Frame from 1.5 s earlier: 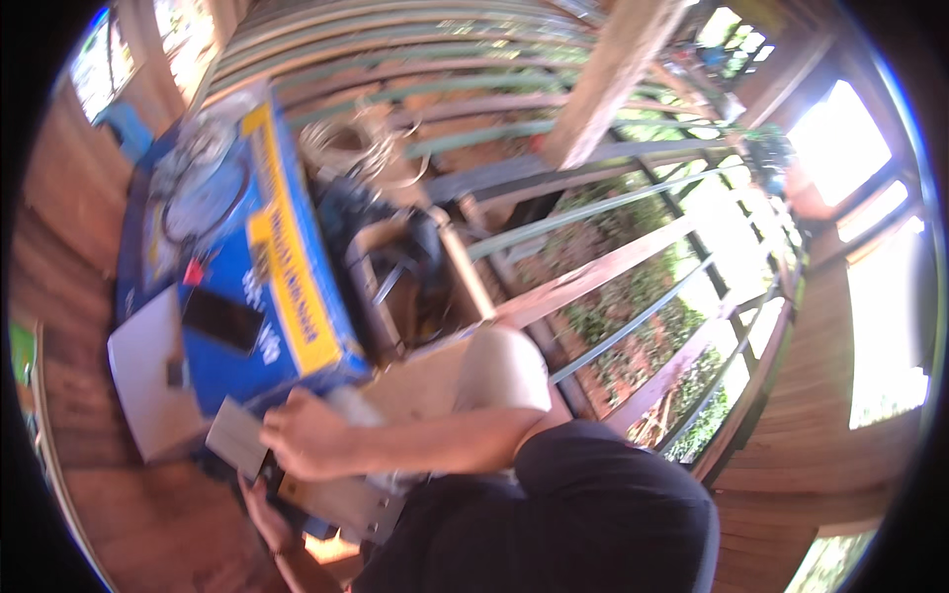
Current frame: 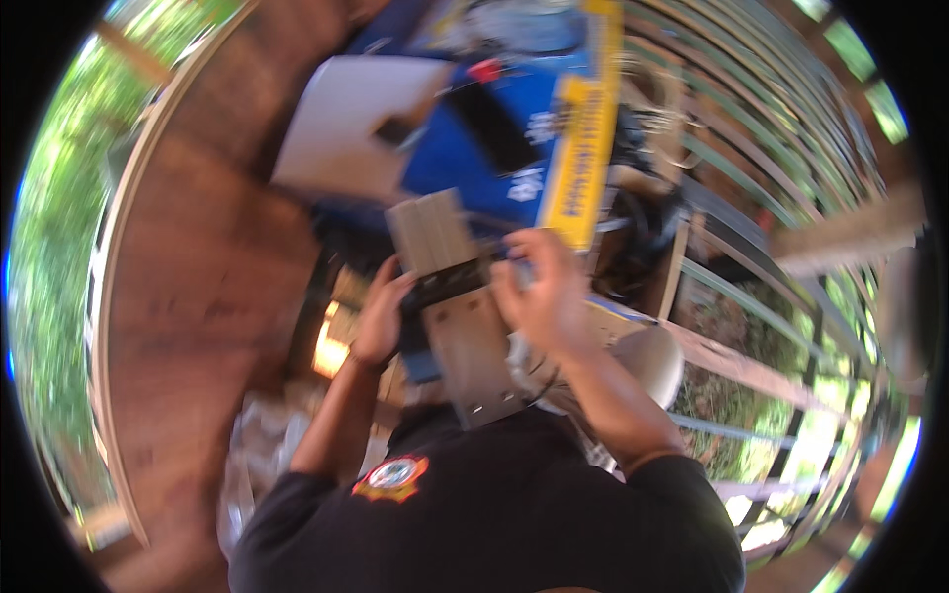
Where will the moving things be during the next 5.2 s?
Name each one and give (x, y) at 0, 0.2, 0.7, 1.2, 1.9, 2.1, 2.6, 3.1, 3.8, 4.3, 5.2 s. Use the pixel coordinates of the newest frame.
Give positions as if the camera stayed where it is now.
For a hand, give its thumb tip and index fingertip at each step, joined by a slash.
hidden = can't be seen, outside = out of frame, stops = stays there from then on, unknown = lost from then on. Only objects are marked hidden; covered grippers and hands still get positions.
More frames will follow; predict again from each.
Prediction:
blue and silver electric planer: (452, 307) (462, 308) (466, 308) (466, 308) (413, 322) (384, 328) (333, 369) (343, 376) (383, 349) (391, 351) (446, 303)
left hand: (401, 282)/(408, 256) (407, 286)/(422, 256) (414, 294)/(427, 257) (417, 287)/(425, 256) (378, 296)/(381, 271) (346, 297)/(356, 278) (296, 347)/(306, 325) (305, 362)/(306, 334) (357, 334)/(350, 301) (368, 330)/(360, 291) (421, 278)/(404, 251)
right hand: (500, 274)/(512, 249) (505, 300)/(527, 260) (496, 324)/(513, 279) (497, 322)/(515, 276) (445, 339)/(476, 283) (511, 334)/(521, 321) (656, 287)/(657, 279) (597, 283)/(594, 284) (584, 286)/(584, 284) (594, 283)/(593, 279) (671, 350)/(674, 347)

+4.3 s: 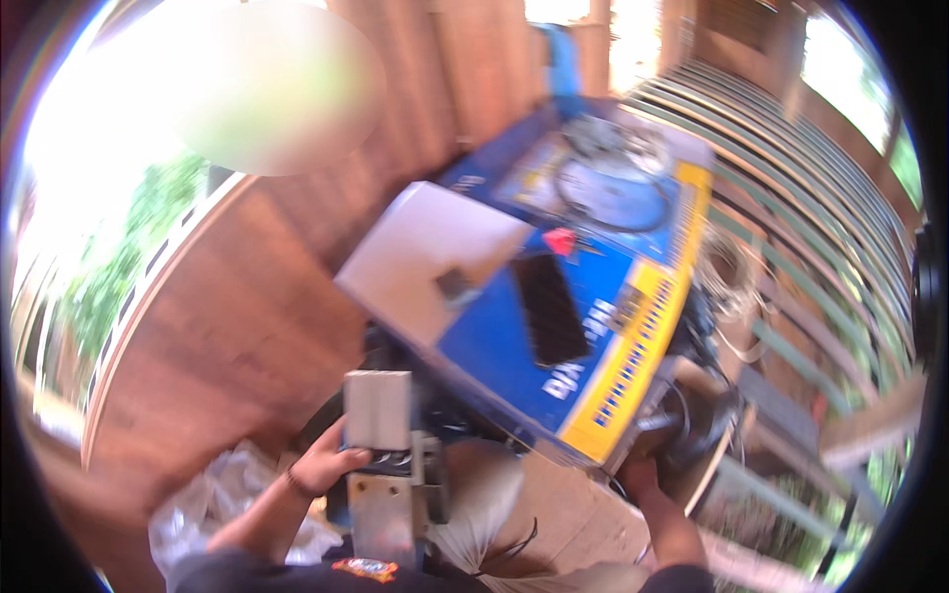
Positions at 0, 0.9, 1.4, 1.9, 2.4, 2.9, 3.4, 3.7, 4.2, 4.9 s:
blue and silver electric planer: (381, 483) (451, 464) (461, 467) stops
small dark bolt: hidden hidden hidden (461, 472) (440, 465) (420, 458) (401, 450) (390, 437) stops
left hand: (366, 457)/(377, 417) (433, 434)/(432, 398) (438, 435)/(441, 408) (427, 447)/(443, 410) stops
right hand: (625, 470)/(625, 466) (676, 556)/(681, 554) (680, 537)/(686, 536) (500, 480)/(508, 467) (456, 477)/(454, 466) (457, 478)/(454, 469) (445, 468)/(443, 456) (440, 454)/(437, 442) stops

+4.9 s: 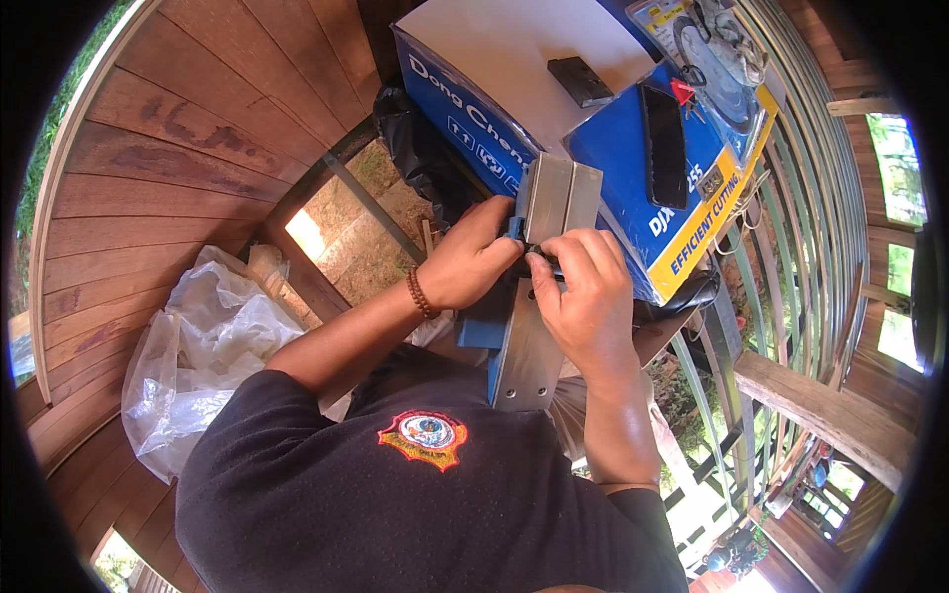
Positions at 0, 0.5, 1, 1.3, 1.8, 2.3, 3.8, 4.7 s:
blue and silver electric planer: (534, 282) (534, 281) (535, 281) (535, 282) (540, 282) (528, 275) (533, 278) (498, 264)
left hand: (513, 245)/(515, 209) (513, 249)/(514, 208) (514, 250)/(515, 206) (515, 249)/(515, 206) (508, 247)/(518, 209) (493, 227)/(501, 199) (508, 259)/(515, 242) (475, 224)/(493, 213)
right hand: (539, 264)/(548, 249) (542, 263)/(546, 250) (542, 262)/(549, 255) (541, 256)/(549, 250) (610, 265)/(606, 248) (590, 255)/(571, 230) (586, 256)/(574, 228) (551, 233)/(539, 219)

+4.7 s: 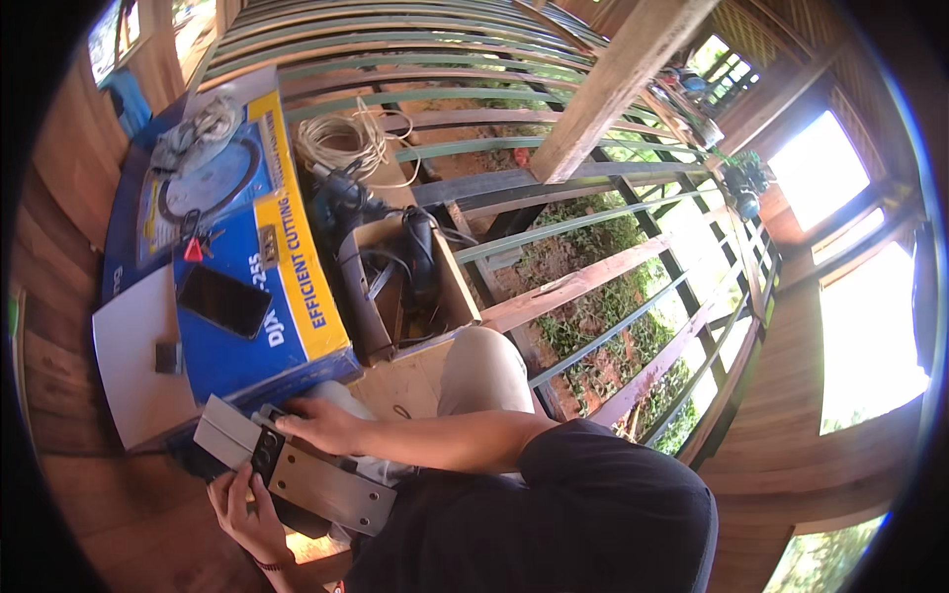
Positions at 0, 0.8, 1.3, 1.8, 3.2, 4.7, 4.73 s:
left hand: (255, 480)/(247, 469) (255, 484)/(250, 474) (258, 485)/(250, 474) (258, 485)/(251, 473) (260, 476)/(247, 479) (274, 474)/(258, 465) (273, 473)/(257, 463)
right hand: (279, 421)/(279, 411) (276, 418)/(273, 409) (275, 417)/(275, 412) (277, 418)/(275, 409) (278, 418)/(276, 409) (298, 408)/(288, 395) (297, 407)/(287, 394)

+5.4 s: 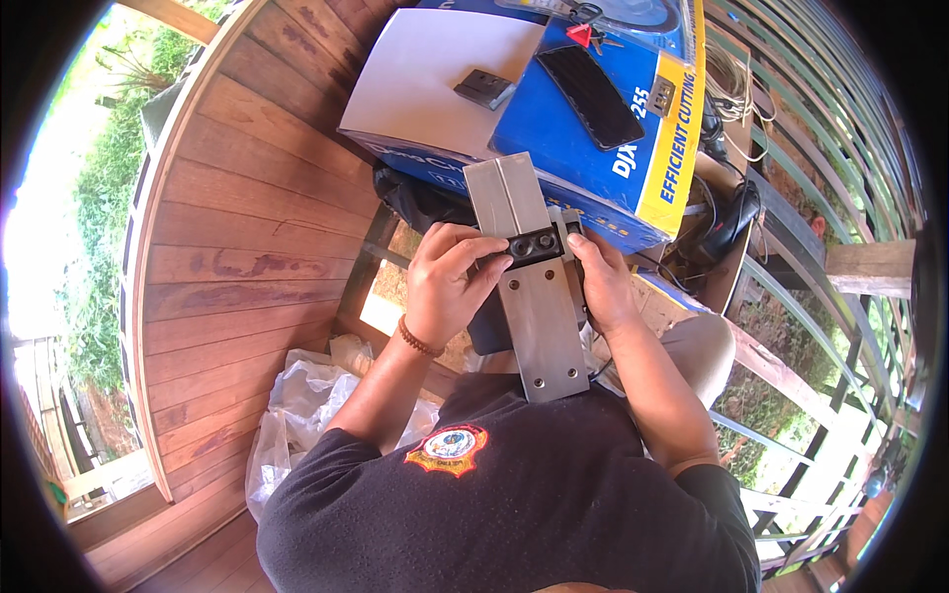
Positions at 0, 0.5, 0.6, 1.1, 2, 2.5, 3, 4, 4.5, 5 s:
left hand: (500, 261)/(499, 244) (493, 260)/(496, 246) (494, 262)/(499, 246) (500, 261)/(493, 247) (496, 262)/(498, 244) (502, 266)/(503, 243) (495, 263)/(504, 247) (490, 259)/(496, 249) (491, 262)/(510, 240) (534, 282)/(475, 200)

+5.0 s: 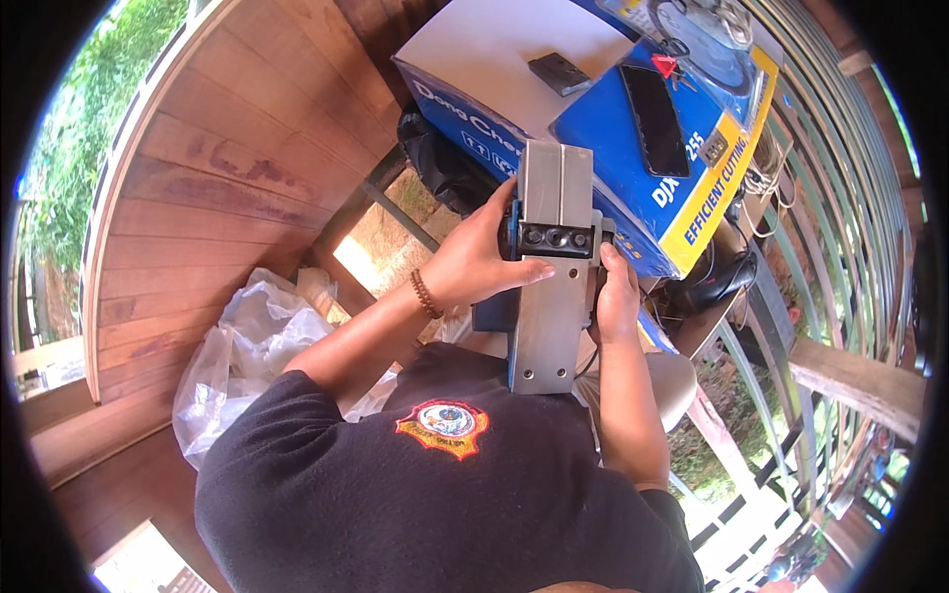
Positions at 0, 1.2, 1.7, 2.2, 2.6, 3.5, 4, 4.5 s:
left hand: (546, 273)/(510, 174) (525, 262)/(530, 225) (545, 255)/(538, 242) (541, 247)/(558, 222) (531, 232)/(517, 186) (529, 226)/(521, 187) (524, 218)/(521, 189) (524, 220)/(521, 191)
right hand: (603, 245)/(590, 223) (612, 251)/(604, 226) (611, 246)/(602, 222) (609, 239)/(596, 216) (604, 242)/(594, 218) (612, 242)/(617, 232) (587, 253)/(591, 243) (583, 250)/(591, 242)

